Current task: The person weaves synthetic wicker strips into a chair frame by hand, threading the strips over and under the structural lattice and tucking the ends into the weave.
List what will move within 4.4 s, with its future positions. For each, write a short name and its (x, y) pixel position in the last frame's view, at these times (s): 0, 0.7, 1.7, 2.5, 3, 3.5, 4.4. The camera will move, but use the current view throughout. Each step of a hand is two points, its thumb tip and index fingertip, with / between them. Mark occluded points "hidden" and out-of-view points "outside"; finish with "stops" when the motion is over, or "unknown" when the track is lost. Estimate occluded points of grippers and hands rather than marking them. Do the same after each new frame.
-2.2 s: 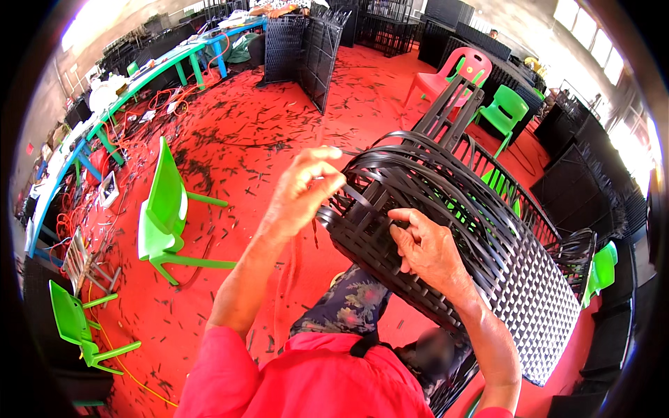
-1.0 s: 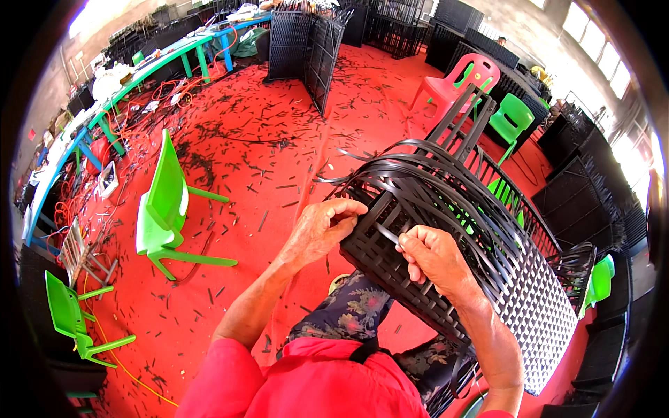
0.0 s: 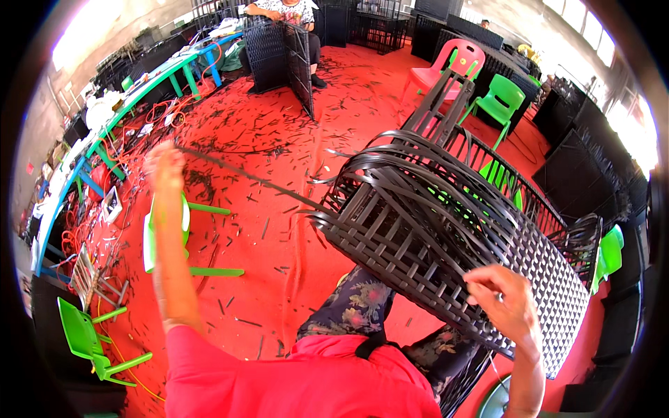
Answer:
black synthetic wicker strip: (261, 182) (327, 227) (306, 194) (470, 304) (474, 299) (472, 300) (478, 308)
left hand: (167, 143)/(164, 144) (311, 195)/(315, 206) (300, 183)/(303, 182) (449, 305)/(463, 297) (452, 291)/(472, 286) (450, 295)/(470, 294) (461, 295)/(474, 293)
right hand: (471, 283)/(469, 275) (480, 328)/(486, 320) (468, 318)/(480, 307) (471, 325)/(479, 317) (468, 325)/(480, 307) (475, 311)/(480, 310) (476, 325)/(483, 314)

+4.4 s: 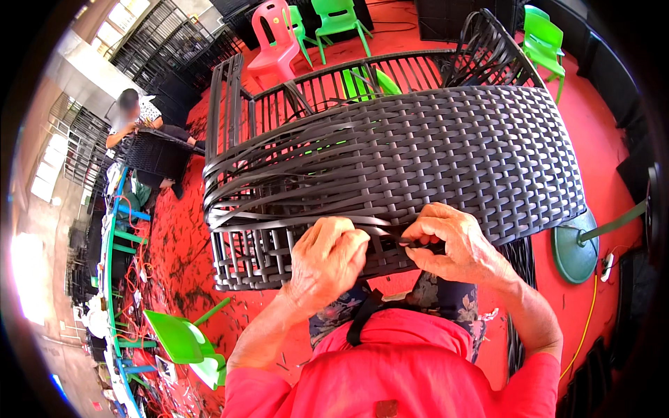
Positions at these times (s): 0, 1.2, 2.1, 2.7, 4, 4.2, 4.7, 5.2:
black synthetic wicker strip: (393, 237) (403, 252) (387, 231) (375, 226) (357, 252) (345, 254) (326, 249) (334, 231)
left hand: (362, 241)/(366, 233) (378, 257)/(392, 242) (356, 218)/(352, 197) (346, 224)/(345, 220) (329, 247)/(334, 253) (337, 258)/(339, 264) (312, 252)/(308, 236) (314, 238)/(308, 227)
right hand: (412, 252)/(409, 236) (408, 264)/(410, 243) (393, 248)/(402, 234) (390, 235)/(391, 231) (403, 276)/(395, 250) (369, 273)/(358, 251) (351, 264)/(348, 251) (358, 243)/(354, 231)

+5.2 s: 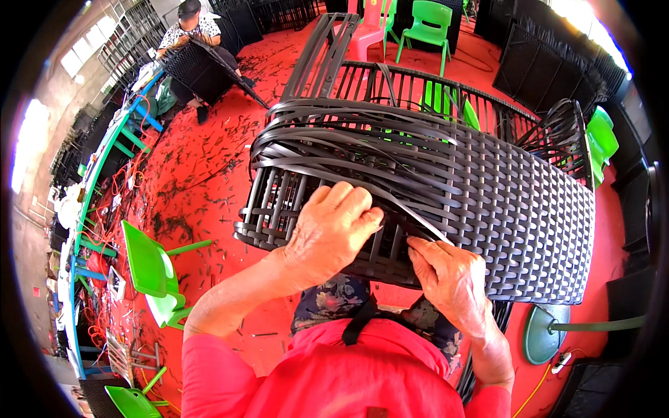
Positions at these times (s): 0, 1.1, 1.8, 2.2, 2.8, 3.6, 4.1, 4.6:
black synthetic wicker strip: (395, 230) (376, 251) (252, 196) (226, 219) (343, 250) hidden hidden hidden
black synthetic wicker strip: (355, 185) (355, 185) (355, 185) (355, 185) (355, 185) (355, 185) (350, 228) (392, 188)
left hand: (372, 228)/(372, 215) (339, 255)/(356, 237) (227, 190)/(234, 188) (197, 214)/(203, 226) (361, 286)/(353, 253) (395, 263)/(417, 245) (371, 274)/(377, 272) (420, 258)/(422, 268)
right hand: (413, 251)/(414, 238) (398, 278)/(398, 250) (385, 274)/(389, 245) (384, 280)/(381, 252) (402, 326)/(397, 314) (436, 295)/(447, 281) (416, 267)/(422, 252) (454, 46)/(391, 98)

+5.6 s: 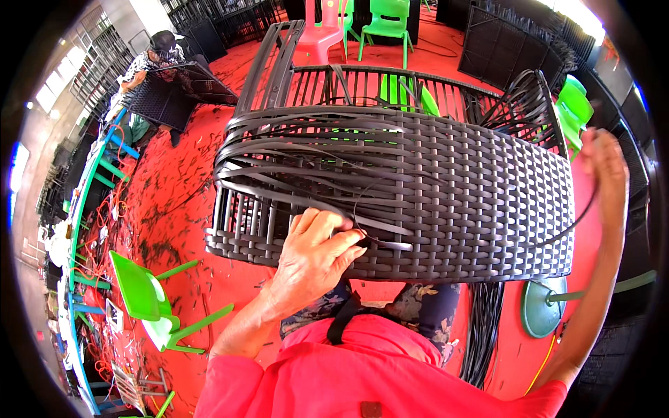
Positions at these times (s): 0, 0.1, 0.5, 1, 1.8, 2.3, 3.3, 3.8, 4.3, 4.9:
black synthetic wicker strip: (559, 234) (450, 216) (423, 218) (411, 210) (410, 205) (402, 198) (389, 196) (388, 197) (353, 230) (323, 237)
left hand: (358, 252)/(360, 236) (358, 247)/(364, 230) (369, 261)/(366, 240) (376, 274)/(370, 257) (370, 231)/(366, 222) (370, 234)/(366, 230) (323, 239)/(321, 231) (332, 233)/(336, 220) (335, 232)/(334, 228) (296, 238)/(290, 234)
right hand: (601, 149)/(592, 132) (549, 192)/(531, 172) (444, 267)/(453, 269) (430, 270)/(431, 262) (411, 255)/(424, 256) (403, 249)/(412, 243) (345, 245)/(355, 241) (365, 240)/(379, 239) (357, 240)/(366, 234) (331, 238)/(341, 238)

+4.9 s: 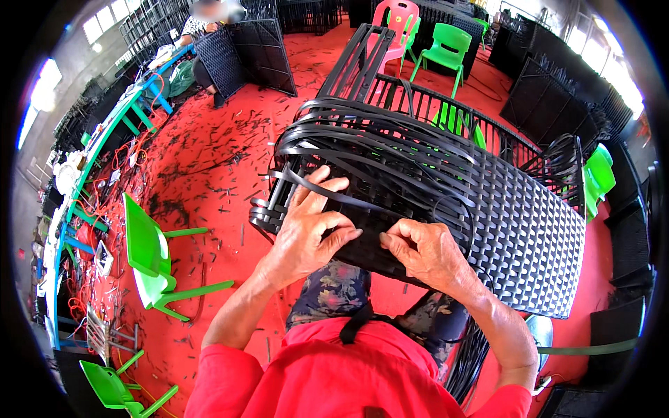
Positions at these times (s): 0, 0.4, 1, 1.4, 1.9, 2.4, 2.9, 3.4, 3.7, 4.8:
black synthetic wicker strip: (370, 235) (370, 221) (326, 214) (339, 204) (292, 201) (312, 195) (275, 181) (226, 176) (213, 180) (446, 230)
left hand: (351, 229)/(345, 225) (353, 220)/(359, 209) (308, 212)/(309, 211) (324, 207)/(326, 196) (272, 190)/(281, 190) (289, 198)/(304, 181) (248, 164)/(254, 164) (147, 150)/(153, 154) (142, 144)/(144, 146) (439, 259)/(436, 247)
right hand: (386, 237)/(393, 239) (383, 224)/(394, 227) (348, 217)/(350, 225) (348, 205)/(361, 214) (313, 201)/(311, 206) (321, 198)/(330, 210) (356, 230)/(358, 220) (453, 284)/(457, 263) (458, 278)/(468, 258) (495, 247)/(504, 212)

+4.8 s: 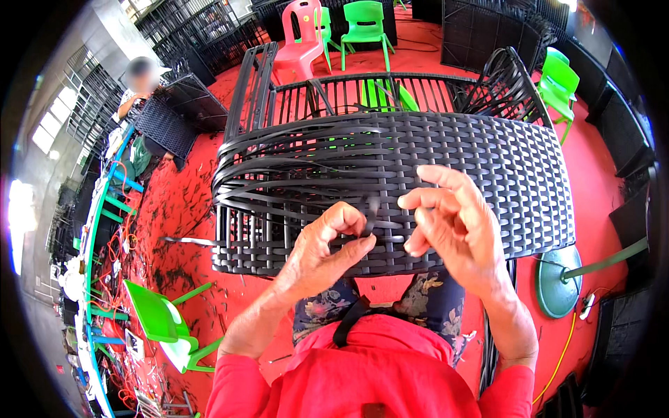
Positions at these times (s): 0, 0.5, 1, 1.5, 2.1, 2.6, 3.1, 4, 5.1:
black synthetic wicker strip: (371, 214) (366, 217) (382, 201) (364, 224) (373, 226) (397, 239) (401, 214) (364, 238) (304, 245)
left hand: (374, 246)/(367, 236) (359, 242)/(344, 231) (352, 201)/(353, 179) (346, 199)/(349, 189) (348, 232)/(339, 196) (325, 256)/(324, 247) (350, 252)/(354, 236) (324, 242)/(320, 233) (248, 256)/(253, 254)
right hand: (421, 214)/(421, 171) (394, 242)/(398, 228) (409, 230)/(413, 218) (396, 250)/(392, 227) (405, 237)/(409, 233) (424, 224)/(414, 210) (439, 212)/(426, 211) (419, 218)/(415, 212) (416, 224)/(410, 215)

